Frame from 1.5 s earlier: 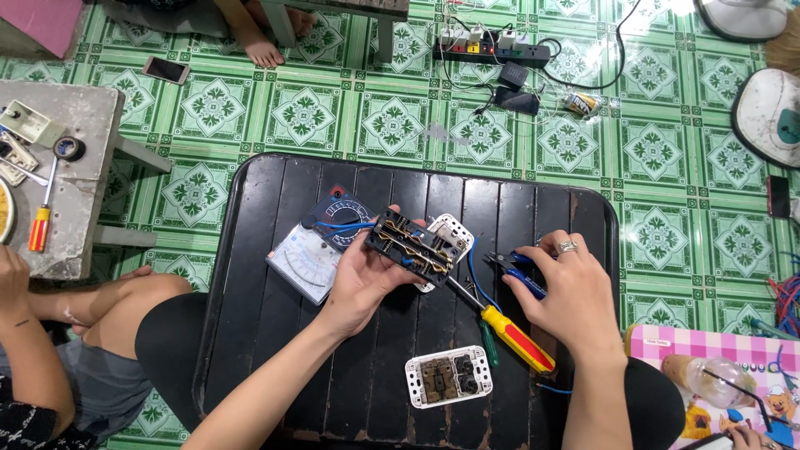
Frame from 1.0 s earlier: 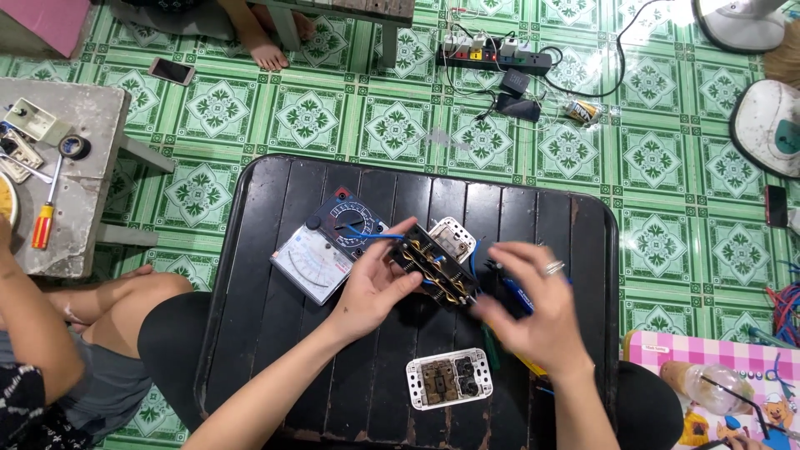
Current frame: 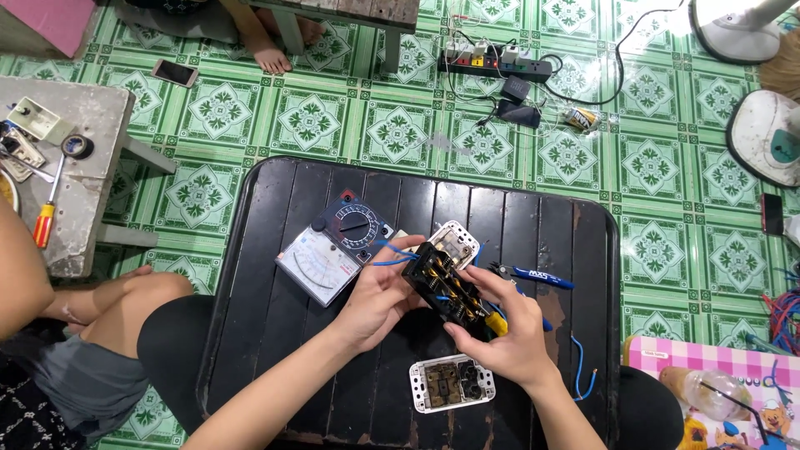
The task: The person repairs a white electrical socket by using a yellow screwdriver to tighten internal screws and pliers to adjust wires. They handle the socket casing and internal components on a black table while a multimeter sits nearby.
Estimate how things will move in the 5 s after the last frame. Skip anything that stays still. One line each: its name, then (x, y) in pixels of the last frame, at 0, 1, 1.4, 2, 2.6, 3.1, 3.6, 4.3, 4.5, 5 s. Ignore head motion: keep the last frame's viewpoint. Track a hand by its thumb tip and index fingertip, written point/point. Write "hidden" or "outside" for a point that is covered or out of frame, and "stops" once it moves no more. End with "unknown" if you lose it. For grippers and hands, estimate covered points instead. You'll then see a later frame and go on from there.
black socket body with brass contacts: (448, 290) (442, 288) (445, 290) (440, 290) (448, 288) (464, 291) (459, 293) (460, 300) stops
short blue wire: (391, 261) (384, 269) (384, 302) (380, 290) (396, 280) (430, 289) (420, 271) (421, 269) (416, 260) (390, 268)
left hand: (424, 279)/(430, 245) (424, 284)/(427, 257) (430, 292)/(435, 278) (425, 293)/(436, 274) (424, 276)/(434, 269) (428, 289)/(438, 277) (423, 278)/(422, 260) (417, 280)/(424, 265) (426, 283)/(426, 271) (416, 272)/(408, 267)
right hand: (448, 325)/(470, 270) (441, 322)/(467, 273) (447, 317)/(465, 273) (443, 320)/(462, 272) (449, 322)/(479, 266) (471, 324)/(469, 261) (465, 328)/(456, 264) (465, 331)/(450, 265) (460, 335)/(447, 266) (450, 331)/(452, 263)

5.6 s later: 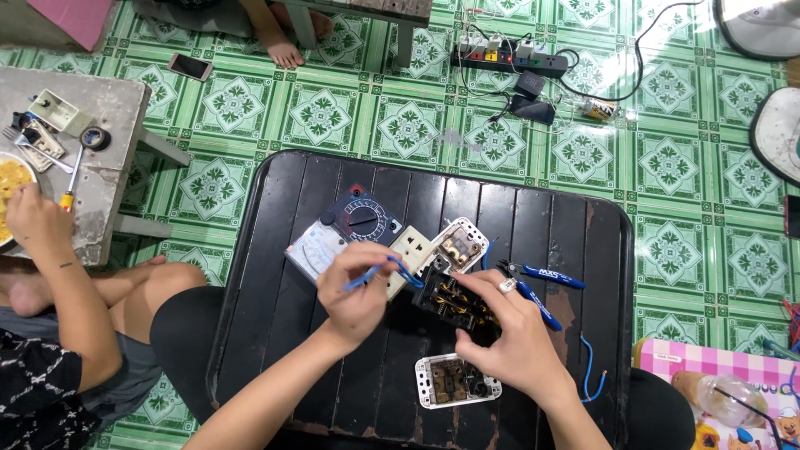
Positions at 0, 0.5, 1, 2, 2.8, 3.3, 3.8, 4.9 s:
black socket body with brass contacts: (458, 300) (475, 294) (480, 302) (484, 300) (555, 256) (510, 276) (429, 261) (426, 255)
short blue wire: (382, 265) (402, 245) (401, 255) (403, 273) (407, 313) (454, 337) stops
yellow and red screwdriver: (509, 328) (509, 328) (509, 328) (509, 328) (509, 328) (509, 328) (516, 336) (503, 312)
left hand: (393, 262)/(383, 262) (394, 249)/(394, 229) (396, 246)/(394, 236) (430, 286)/(424, 260) (436, 318)/(454, 311) (446, 319)/(458, 298) (413, 264)/(437, 240) (427, 276)/(433, 235)
right hand: (462, 331)/(453, 276) (489, 327)/(470, 267) (481, 330)/(478, 278) (491, 324)/(479, 273) (544, 291)/(555, 237) (492, 308)/(509, 249) (502, 295)/(505, 303) (484, 303)/(465, 279)

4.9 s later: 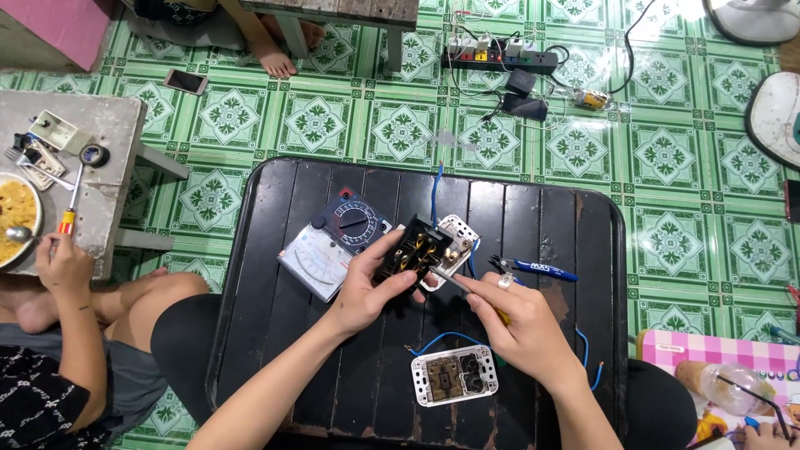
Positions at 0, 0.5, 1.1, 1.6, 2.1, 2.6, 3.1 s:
right hand: (473, 298)/(453, 275) (464, 295)/(458, 285) (461, 290)/(461, 285) (464, 286)/(455, 283) (459, 291)/(451, 283) stops

